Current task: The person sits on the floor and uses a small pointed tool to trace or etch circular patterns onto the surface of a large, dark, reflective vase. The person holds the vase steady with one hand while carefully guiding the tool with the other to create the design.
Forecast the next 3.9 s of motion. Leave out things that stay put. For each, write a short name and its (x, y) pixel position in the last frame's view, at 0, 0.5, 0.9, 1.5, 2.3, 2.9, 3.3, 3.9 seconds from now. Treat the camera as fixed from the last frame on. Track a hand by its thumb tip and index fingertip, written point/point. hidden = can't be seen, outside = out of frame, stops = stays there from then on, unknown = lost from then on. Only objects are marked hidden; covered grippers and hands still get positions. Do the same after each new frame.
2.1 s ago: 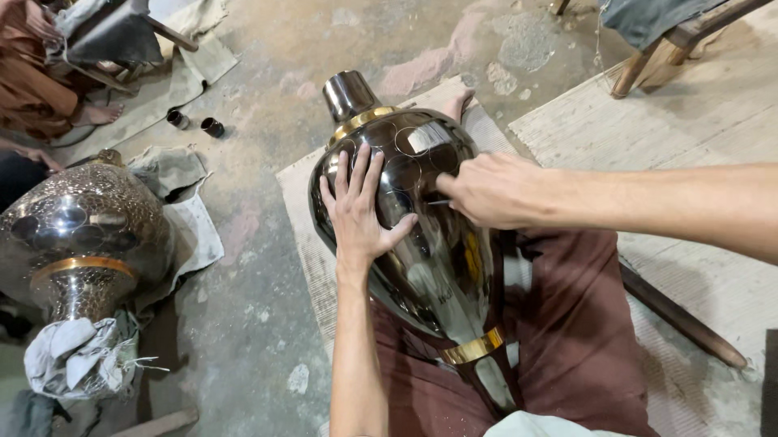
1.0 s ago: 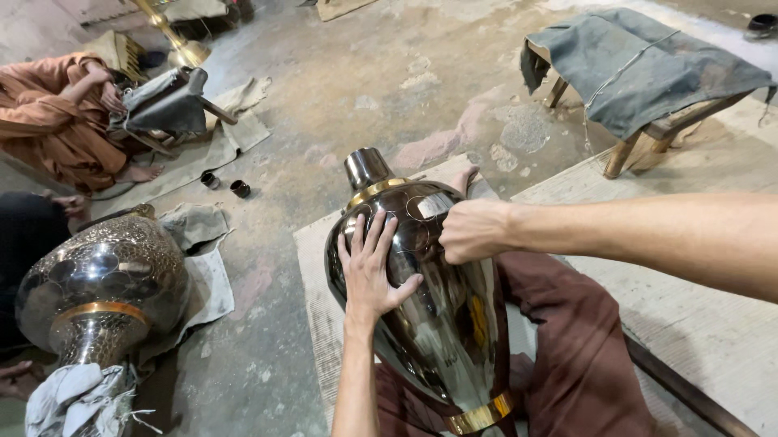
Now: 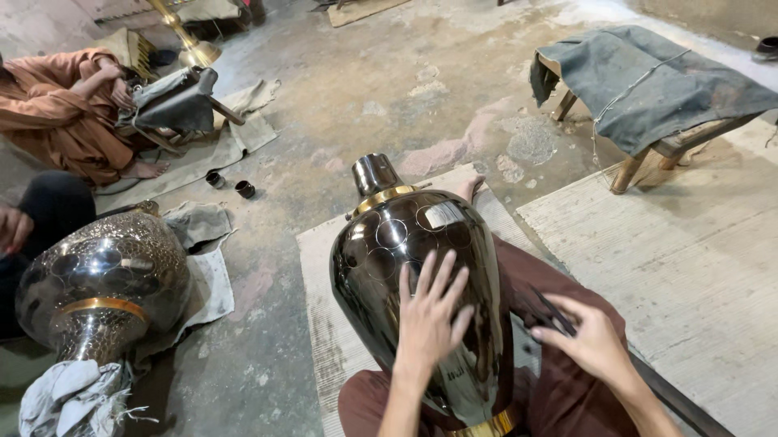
dark metal divider compass: (553, 318) (556, 350) (555, 377) (548, 389) (571, 413) outside outside outside
left hand: (470, 308)/(465, 268) (439, 276)/(416, 232) (377, 285)/(337, 263) (410, 375)/(396, 371) (491, 430)/(481, 409) outside outside outside
right hand: (535, 334)/(545, 296) (544, 366)/(548, 338) (539, 387)/(540, 359) (540, 383)/(524, 376) (556, 410)/(545, 398) outside/(639, 433) outside outside/(655, 420)

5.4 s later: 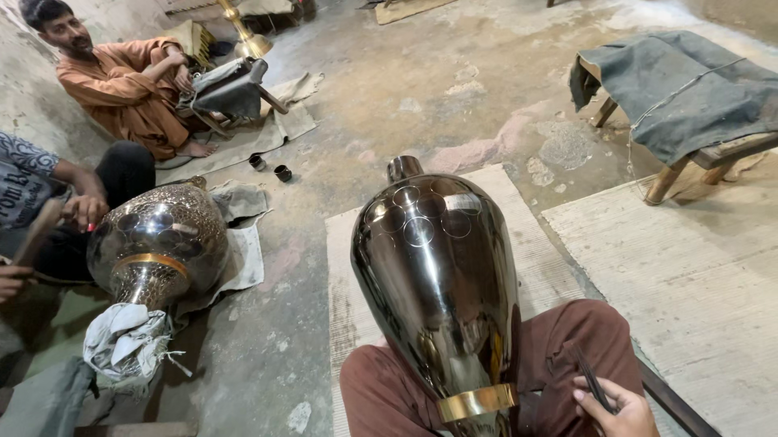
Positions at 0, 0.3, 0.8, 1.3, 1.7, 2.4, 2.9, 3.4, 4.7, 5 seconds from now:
dark metal divider compass: (594, 384) (598, 381) (592, 358) (573, 333) (493, 262) (480, 255) (525, 260) (489, 258) (475, 248) (474, 248)
left hand: (496, 406)/(495, 396) (453, 423)/(431, 397) (455, 320)/(437, 279) (463, 300)/(438, 269) (465, 291)/(451, 262) (469, 290)/(454, 251) (317, 318)/(324, 285) (463, 287)/(458, 273) (472, 284)/(460, 252) (472, 283)/(459, 252)
right hand: (577, 392)/(575, 382) (583, 391)/(582, 380) (578, 366)/(570, 355) (553, 346)/(548, 330) (492, 285)/(493, 232) (483, 272)/(476, 241) (532, 269)/(528, 260) (491, 277)/(492, 250) (482, 259)/(480, 238) (480, 260)/(477, 239)

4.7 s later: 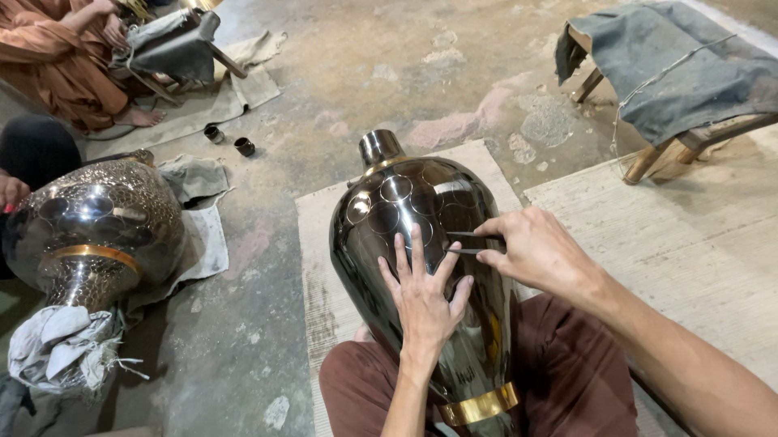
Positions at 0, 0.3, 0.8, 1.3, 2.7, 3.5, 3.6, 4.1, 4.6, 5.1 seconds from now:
dark metal divider compass: (477, 243) (475, 243) (471, 245) (471, 244) (459, 240) (442, 244) (441, 244) (458, 242) stops
right hand: (484, 256)/(481, 231) (482, 257)/(478, 232) (478, 260)/(475, 234) (475, 256)/(473, 232) (484, 240)/(464, 233) (475, 242)/(445, 241) (469, 242)/(445, 242) (483, 244)/(464, 232) stops

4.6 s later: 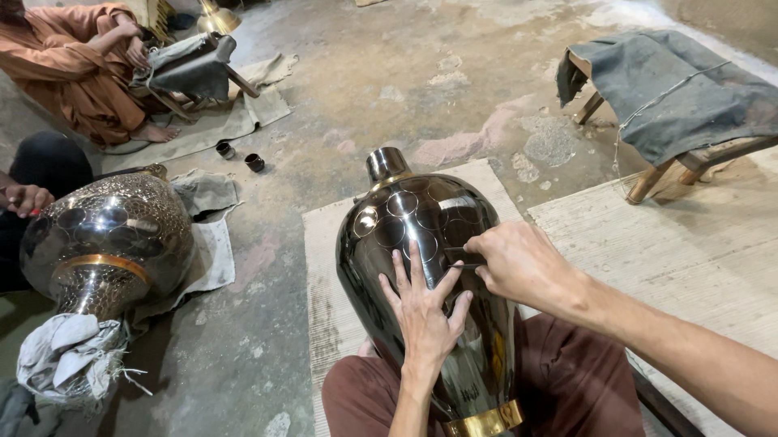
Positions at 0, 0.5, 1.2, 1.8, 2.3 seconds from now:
large dark glossy vase with gold bands: (429, 286) (429, 286) (427, 278) (421, 277) (420, 271)
dark metal divider compass: (466, 257) (466, 257) (458, 253) (451, 249) (458, 256)
left hand: (470, 295)/(459, 265) (470, 295)/(461, 265) (404, 249)/(387, 202) (405, 257)/(383, 208) (459, 271)/(399, 223)
right hand: (483, 265)/(472, 247) (486, 263)/(472, 246) (450, 254)/(469, 243) (468, 252)/(456, 242) (478, 269)/(462, 247)

